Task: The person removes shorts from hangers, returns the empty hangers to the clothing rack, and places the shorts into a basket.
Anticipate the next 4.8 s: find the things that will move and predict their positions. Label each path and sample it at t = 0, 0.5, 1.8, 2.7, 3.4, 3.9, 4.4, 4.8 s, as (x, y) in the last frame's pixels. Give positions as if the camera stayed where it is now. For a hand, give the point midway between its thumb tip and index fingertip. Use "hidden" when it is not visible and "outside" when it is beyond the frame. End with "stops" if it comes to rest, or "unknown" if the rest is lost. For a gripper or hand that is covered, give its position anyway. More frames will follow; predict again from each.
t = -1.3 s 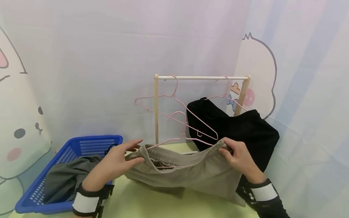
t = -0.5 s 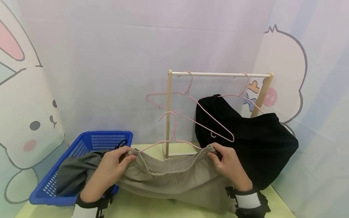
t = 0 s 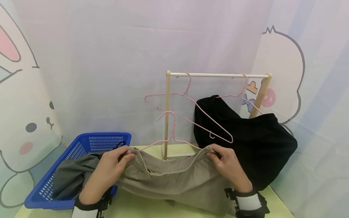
khaki shorts: (176, 185) (173, 190) (171, 184) (162, 189) (161, 188) (164, 190) stops
pink wire hanger: (172, 151) (166, 159) (159, 159) (159, 157) (159, 157) (166, 161) (168, 161) (170, 161)
left hand: (138, 155) (157, 149) (156, 151) (152, 148) (154, 149) (161, 152) stops
right hand: (207, 153) (201, 157) (222, 165) (209, 180) (227, 143) (197, 154) (198, 156) (201, 155)

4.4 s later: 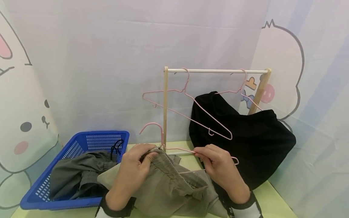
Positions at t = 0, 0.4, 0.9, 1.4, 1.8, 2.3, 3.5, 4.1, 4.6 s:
khaki shorts: (164, 189) (164, 189) (166, 188) (169, 190) (169, 190) (185, 192) stops
pink wire hanger: (166, 160) (168, 160) (188, 154) (223, 150) (242, 147) (243, 145) (258, 146) (257, 143) (281, 105)
left hand: (161, 151) (161, 150) (160, 149) (157, 149) (156, 151) (169, 157) (167, 109) (172, 111) (171, 112)
right hand: (197, 154) (199, 153) (221, 148) (257, 148) (279, 149) (284, 149) (304, 153) (306, 152) (324, 112)

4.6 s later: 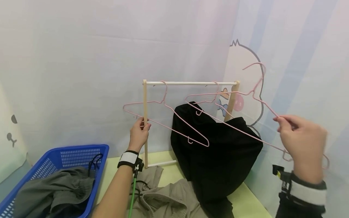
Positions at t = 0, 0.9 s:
pink wire hanger: (246, 112) (191, 117)
right hand: (279, 117) (210, 111)

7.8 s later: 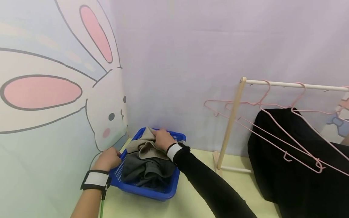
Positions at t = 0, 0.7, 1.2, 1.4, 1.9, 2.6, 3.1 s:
khaki shorts: hidden (147, 148) (157, 152) (174, 158) stops

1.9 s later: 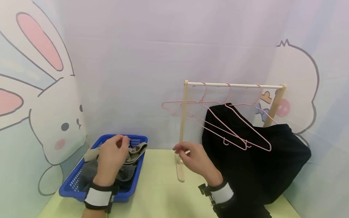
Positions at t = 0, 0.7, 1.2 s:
left hand: (131, 138) (181, 120) (187, 115)
right hand: (179, 150) (236, 140) (276, 119)

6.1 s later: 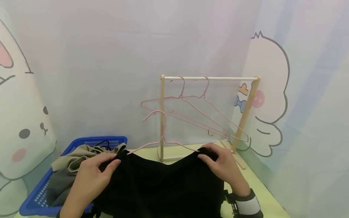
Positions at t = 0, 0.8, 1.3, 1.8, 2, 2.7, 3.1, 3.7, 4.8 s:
black shorts: hidden (162, 189) (157, 190) (151, 188) (151, 189) (146, 189) (145, 189) (149, 189) (150, 189)
pink wire hanger: hidden (159, 158) (149, 163) (142, 162) (142, 161) (141, 160) (143, 160) (151, 164) (173, 160)

